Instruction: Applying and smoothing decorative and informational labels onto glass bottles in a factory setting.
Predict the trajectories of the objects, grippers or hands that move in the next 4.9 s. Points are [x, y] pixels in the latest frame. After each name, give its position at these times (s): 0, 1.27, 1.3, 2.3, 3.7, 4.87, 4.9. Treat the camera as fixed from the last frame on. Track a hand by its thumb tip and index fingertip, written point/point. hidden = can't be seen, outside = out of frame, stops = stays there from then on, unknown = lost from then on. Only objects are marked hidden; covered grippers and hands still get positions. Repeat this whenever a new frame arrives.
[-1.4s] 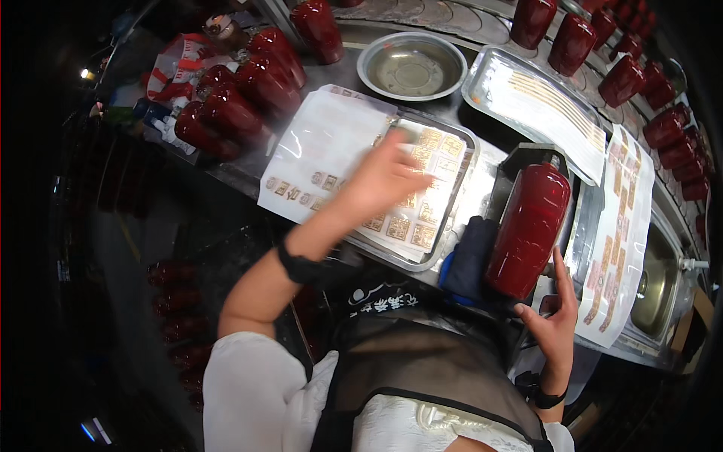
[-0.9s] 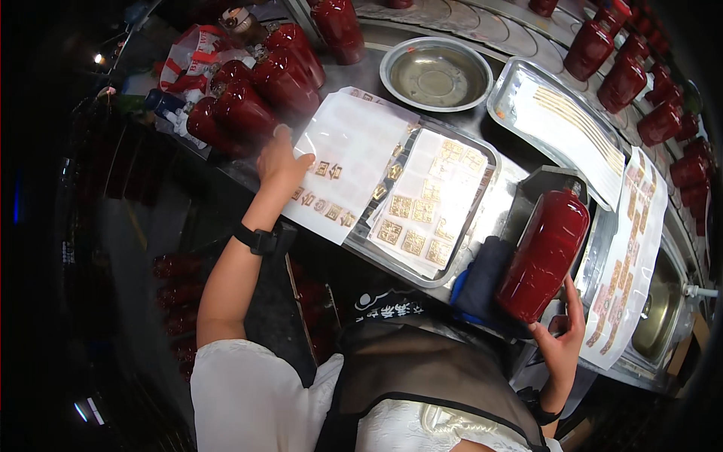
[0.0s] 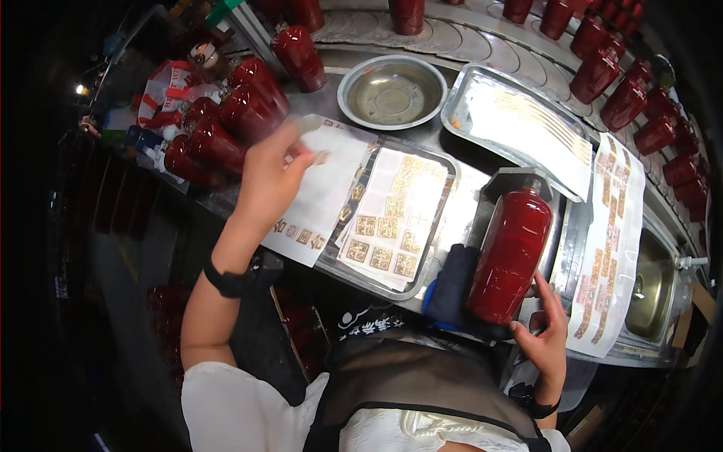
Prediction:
gold logo and character decal: [311, 156] [526, 242] [527, 241] [522, 240] stops
left hand: [307, 151]/[310, 121] [538, 208]/[538, 195] [540, 207]/[539, 193] [513, 264]/[502, 208] [511, 260]/[501, 215] unknown
right hand: [515, 326]/[540, 271] [522, 255]/[555, 214] [520, 255]/[553, 215] [534, 229]/[546, 203] [535, 215]/[540, 204] [530, 225]/[538, 207] [530, 225]/[538, 207]

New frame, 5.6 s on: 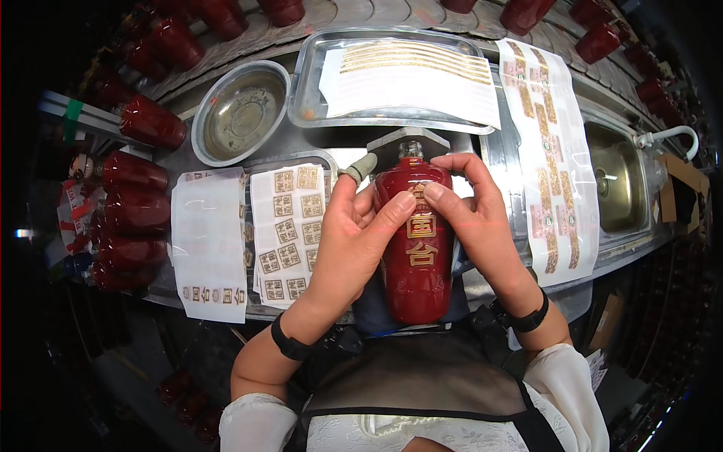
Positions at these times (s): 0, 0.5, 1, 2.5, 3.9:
left hand: [409, 195]/[392, 159] [408, 185]/[391, 157] [408, 181]/[394, 160] [413, 197]/[394, 172] [405, 236]/[388, 206]
right hand: [427, 187]/[436, 165] [443, 181]/[437, 166] [433, 177]/[436, 165] [435, 195]/[444, 164] [440, 230]/[451, 182]

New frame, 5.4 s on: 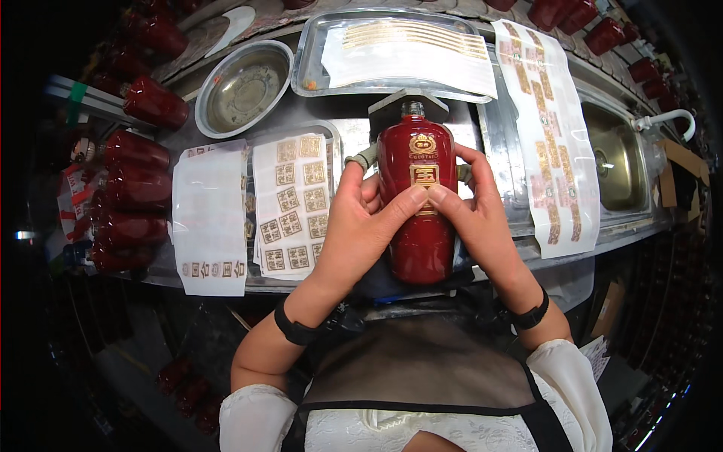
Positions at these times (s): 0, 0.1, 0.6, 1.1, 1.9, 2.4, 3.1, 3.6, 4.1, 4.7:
left hand: [423, 188]/[396, 160] [419, 186]/[395, 159] [420, 200]/[394, 160] [417, 201]/[392, 156] [416, 195]/[392, 156] [424, 178]/[394, 142] [426, 162]/[400, 139] [409, 169]/[390, 142] [420, 177]/[396, 145] [419, 188]/[396, 158]
right hand: [435, 187]/[450, 145] [438, 186]/[452, 143] [430, 197]/[453, 141] [436, 192]/[452, 143] [440, 190]/[453, 144] [434, 180]/[451, 142] [437, 163]/[448, 134] [441, 171]/[449, 136] [437, 174]/[451, 133] [438, 192]/[454, 139]

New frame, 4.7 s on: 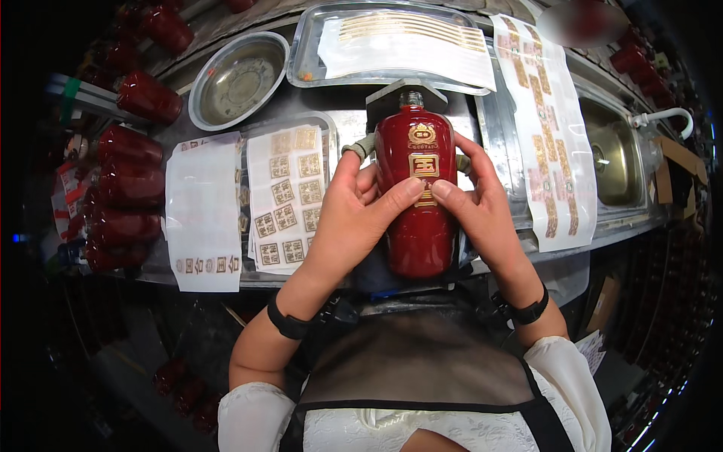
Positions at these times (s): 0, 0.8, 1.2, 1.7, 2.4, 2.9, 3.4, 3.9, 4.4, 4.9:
gold logo and character decal: [424, 165] [425, 169] [431, 170] [445, 162] [426, 170] [426, 165] [416, 161] [409, 164] [415, 158] [418, 157]
blue squeegee card: hidden [444, 124] [464, 97] [442, 188] [479, 123] [427, 257] [423, 208] [476, 201] [465, 236] [455, 238]
left hand: [416, 180]/[391, 151] [428, 203]/[390, 166] [434, 203]/[394, 176] [427, 211]/[393, 159] [421, 195]/[392, 156] [399, 192]/[383, 151] [390, 178]/[384, 170] [428, 171]/[389, 149] [410, 151]/[385, 133] [423, 152]/[384, 125]
right hand: [435, 184]/[450, 132] [441, 119]/[446, 95] [454, 109]/[462, 87] [457, 210]/[450, 202] [465, 121]/[479, 103] [443, 265]/[431, 254] [426, 249]/[423, 236] [474, 186]/[488, 178] [446, 175]/[459, 168] [434, 180]/[458, 161]

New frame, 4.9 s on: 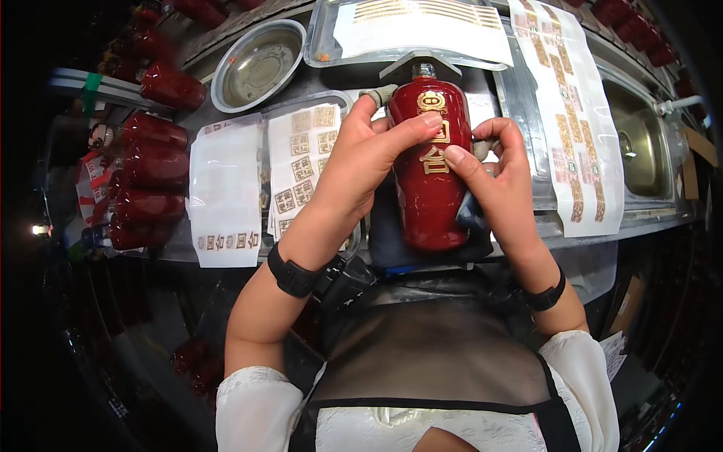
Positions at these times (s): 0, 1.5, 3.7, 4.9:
blue squeegee card: [471, 211] hidden [573, 87] [591, 95]
left hand: [433, 121]/[396, 99] [411, 191]/[415, 156] [325, 155]/[340, 137] [329, 155]/[343, 140]
right hand: [447, 150]/[472, 132] [449, 162]/[472, 132] [566, 70]/[597, 68] [587, 71]/[598, 78]

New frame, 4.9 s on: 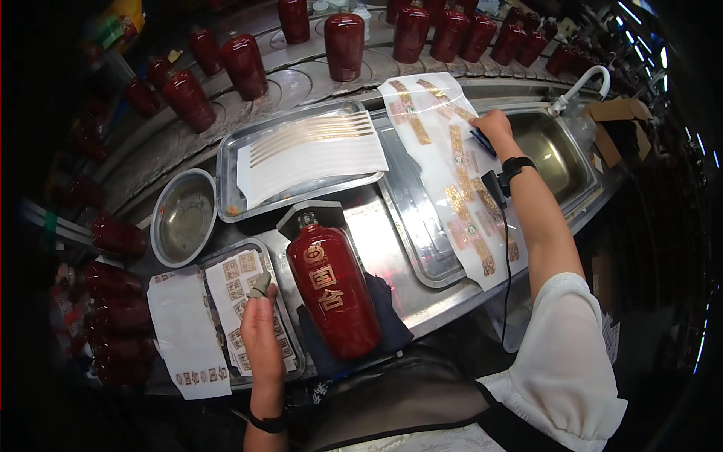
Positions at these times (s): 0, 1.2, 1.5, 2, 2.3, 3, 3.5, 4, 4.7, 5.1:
gold band label with green seal: hidden [491, 132] [381, 188] [339, 326] [350, 306] [349, 307] [355, 300] [354, 305] stops
left hand: [259, 299]/[267, 281] [255, 295]/[260, 275] [248, 286]/[274, 273] [277, 340]/[265, 312] [289, 328]/[279, 307] [284, 323]/[266, 290] [316, 320]/[297, 283] [330, 319]/[303, 281] [333, 318]/[312, 282] [325, 317]/[310, 282]
right hand: [473, 121]/[485, 121] [507, 114]/[517, 118] [439, 136]/[451, 125] [411, 309]/[421, 307] [407, 285]/[417, 285] [380, 295]/[379, 269] [365, 307]/[370, 260] [365, 309]/[370, 264] [368, 295]/[365, 266] [369, 295]/[366, 267]

